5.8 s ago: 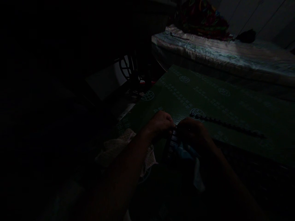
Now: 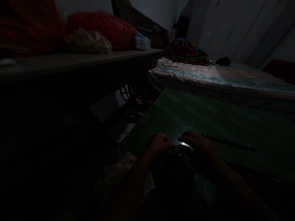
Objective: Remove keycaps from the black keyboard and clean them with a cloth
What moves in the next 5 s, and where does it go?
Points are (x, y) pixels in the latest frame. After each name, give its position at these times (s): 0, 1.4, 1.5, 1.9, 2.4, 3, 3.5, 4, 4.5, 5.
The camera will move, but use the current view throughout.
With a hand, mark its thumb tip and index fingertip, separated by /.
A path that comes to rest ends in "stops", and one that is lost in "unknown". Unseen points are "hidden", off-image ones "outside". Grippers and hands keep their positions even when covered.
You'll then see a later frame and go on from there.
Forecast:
light blue cloth: (193, 183) hidden hidden (182, 178) (178, 157) (181, 158) (180, 158) (183, 166) (183, 164) (187, 168)
black keycap: hidden (177, 140) (177, 140) (176, 140) hidden hidden hidden (180, 138) (181, 136) (184, 136)
left hand: (173, 144)/(171, 146) (178, 142)/(176, 140) (176, 140)/(176, 139) (176, 140)/(174, 138) (179, 145)/(176, 141) (178, 145)/(177, 142) (178, 143)/(176, 140) (180, 139)/(177, 138) (180, 138)/(179, 137) (182, 137)/(180, 135)
right hand: (182, 142)/(178, 140) (178, 143)/(177, 139) (181, 147)/(180, 139) (186, 166)/(181, 165) (184, 149)/(173, 141) (184, 147)/(175, 144) (182, 148)/(174, 142) (183, 146)/(177, 139) (183, 144)/(179, 139) (184, 142)/(180, 140)

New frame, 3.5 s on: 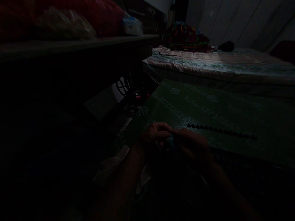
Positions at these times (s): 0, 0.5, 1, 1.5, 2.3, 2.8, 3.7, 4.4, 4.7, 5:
light blue cloth: (171, 150) (176, 158) (176, 157) (180, 160) (183, 172) (184, 175) (181, 175) (182, 176) stops
left hand: (172, 135)/(171, 132) (173, 131)/(172, 131) (174, 130)/(174, 129) (176, 129)/(175, 126) (180, 136)/(176, 130) (179, 134)/(176, 130) (178, 134)/(174, 130) (179, 137)/(175, 132) (180, 140)/(176, 134) (181, 139)/(178, 134)
right hand: (176, 140)/(168, 134) (178, 138)/(172, 131) (178, 136)/(173, 131) (178, 134)/(175, 132) (178, 131)/(177, 131) (179, 132)/(176, 133) (177, 138)/(173, 137) (180, 139)/(176, 140) stops

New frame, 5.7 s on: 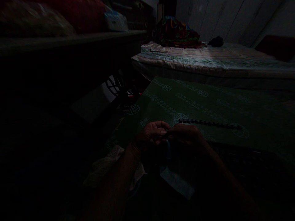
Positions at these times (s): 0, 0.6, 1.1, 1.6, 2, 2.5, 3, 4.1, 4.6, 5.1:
light blue cloth: (172, 171) (173, 168) (171, 167) (171, 165) (172, 164) (168, 161) (166, 154) (169, 161) (164, 155) (165, 156)
black keycap: hidden (166, 130) (169, 129) (168, 126) (169, 124) (166, 123) hidden hidden hidden hidden
left hand: (168, 133)/(168, 128) (168, 131)/(167, 125) (171, 129)/(168, 126) (171, 128)/(168, 126) (170, 127)/(167, 125) (169, 123)/(165, 121) (168, 123)/(166, 120) unknown
right hand: (170, 137)/(166, 137) (169, 133)/(165, 131) (170, 131)/(167, 133) (171, 129)/(166, 130) (173, 129)/(168, 130) (168, 131)/(163, 127) (165, 129)/(162, 121) (167, 128)/(163, 121) (165, 128)/(162, 121) (165, 126)/(163, 121)

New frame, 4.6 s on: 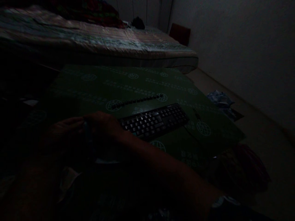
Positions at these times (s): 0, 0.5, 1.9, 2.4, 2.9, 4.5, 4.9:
light blue cloth: (99, 153) (97, 154) (104, 156) (103, 157) hidden (105, 156) (103, 157)
black keycap: hidden hidden (87, 124) (88, 125) (87, 124) (93, 127) hidden
right hand: (87, 128)/(82, 122) (80, 126)/(79, 121) (91, 128)/(86, 122) (91, 129)/(83, 126) unknown

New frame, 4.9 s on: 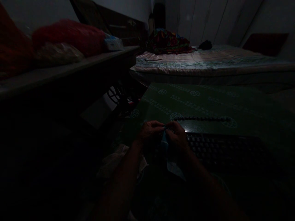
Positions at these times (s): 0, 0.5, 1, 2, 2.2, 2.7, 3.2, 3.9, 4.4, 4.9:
light blue cloth: (168, 155) (168, 155) (168, 156) (167, 155) (168, 155) (167, 156) (167, 156) (175, 166) stops
left hand: (165, 129)/(164, 127) (165, 130)/(164, 127) (164, 130)/(163, 127) (164, 128)/(163, 126) (163, 127)/(163, 125) (164, 129)/(163, 127) (165, 129)/(164, 127) (160, 123)/(160, 125) (162, 126)/(160, 129) (163, 127)/(163, 128)
right hand: (167, 130)/(166, 128) (167, 131)/(164, 129) (166, 131)/(162, 129) (166, 131)/(163, 129) (167, 130)/(165, 128) (166, 131)/(164, 129) (166, 131)/(165, 129) (156, 150)/(153, 152) (157, 153)/(156, 153) (166, 131)/(163, 130)

